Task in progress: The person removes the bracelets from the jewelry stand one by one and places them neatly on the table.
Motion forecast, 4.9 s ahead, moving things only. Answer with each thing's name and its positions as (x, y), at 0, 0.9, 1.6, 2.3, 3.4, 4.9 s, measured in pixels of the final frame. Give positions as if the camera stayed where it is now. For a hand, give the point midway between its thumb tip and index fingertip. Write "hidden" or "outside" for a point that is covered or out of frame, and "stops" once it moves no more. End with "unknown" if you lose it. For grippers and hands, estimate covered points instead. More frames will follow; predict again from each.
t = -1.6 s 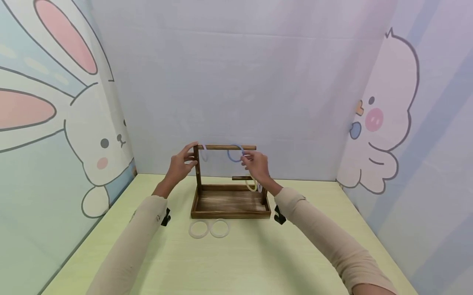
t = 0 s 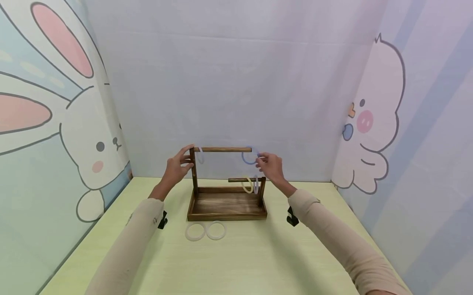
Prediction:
blue bracelet: (250, 156) (255, 159) (255, 163) (251, 172) (246, 197) (238, 225)
right hand: (257, 157) (262, 159) (263, 162) (260, 171) (255, 196) (245, 224)

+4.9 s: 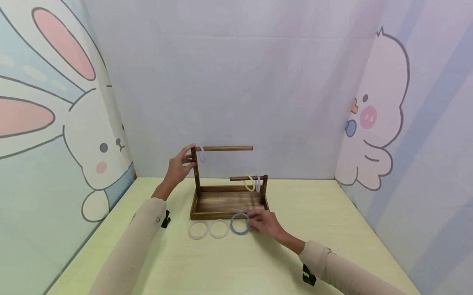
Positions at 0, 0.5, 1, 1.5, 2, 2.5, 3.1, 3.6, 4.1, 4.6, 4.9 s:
right hand: (247, 222) (247, 224) (248, 226) (248, 226) (249, 225) (245, 216) (239, 206) (234, 198) (229, 191) (225, 186) (222, 183)

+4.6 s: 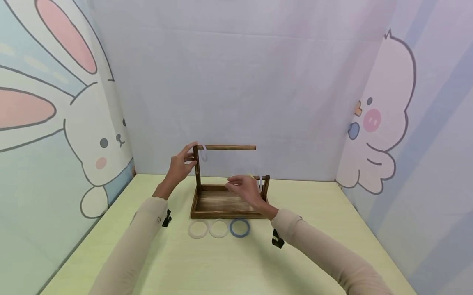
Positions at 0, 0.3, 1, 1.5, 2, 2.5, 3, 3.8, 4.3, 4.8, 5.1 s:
pale lavender bracelet: (204, 152) (204, 152) (204, 152) (204, 152) (204, 152) (203, 153) (202, 153) (209, 153) (216, 153) (223, 153) (228, 153)
right hand: (226, 185) (223, 182) (215, 174) (207, 166) (204, 159) (202, 156) (204, 155) (213, 155) (221, 155) (227, 154) (232, 154)

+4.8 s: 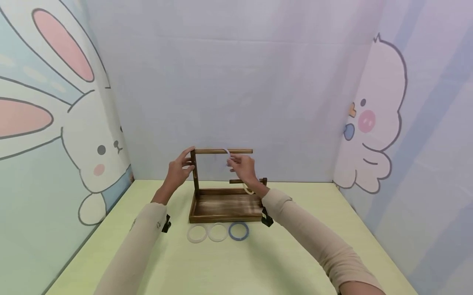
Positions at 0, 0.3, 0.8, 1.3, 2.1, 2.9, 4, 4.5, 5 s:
pale lavender bracelet: (222, 157) (227, 157) (234, 157) (239, 157) (248, 158) (257, 160) (256, 174) (259, 186) (262, 199)
right hand: (227, 158) (232, 158) (238, 158) (244, 158) (254, 158) (264, 161) (266, 176) (269, 186) (272, 201)

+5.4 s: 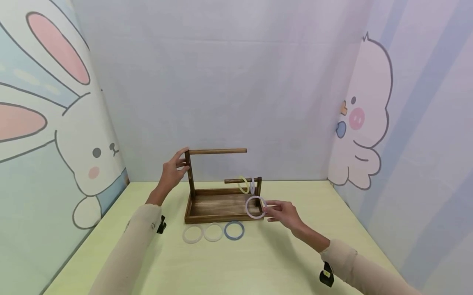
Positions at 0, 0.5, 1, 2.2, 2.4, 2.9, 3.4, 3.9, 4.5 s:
pale lavender bracelet: (256, 207) (257, 220) (258, 225) (255, 228) stops
right hand: (266, 208) (267, 221) (268, 226) (265, 228) (265, 229) (265, 230) (266, 226) (259, 213) (250, 202)

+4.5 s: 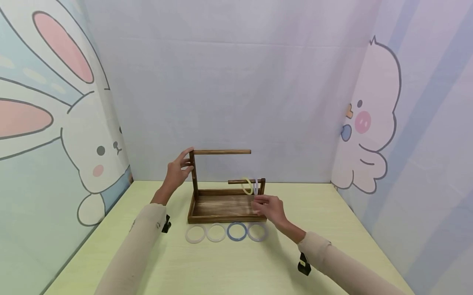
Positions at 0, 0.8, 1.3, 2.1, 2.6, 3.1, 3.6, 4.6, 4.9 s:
yellow bracelet: (248, 186) (247, 186) (246, 186) (241, 186) (235, 186) (229, 188) (225, 196) (213, 223) (209, 231)
right hand: (253, 203) (251, 196) (251, 194) (245, 193) (239, 192) (235, 193) (231, 201) (221, 227) (216, 235)

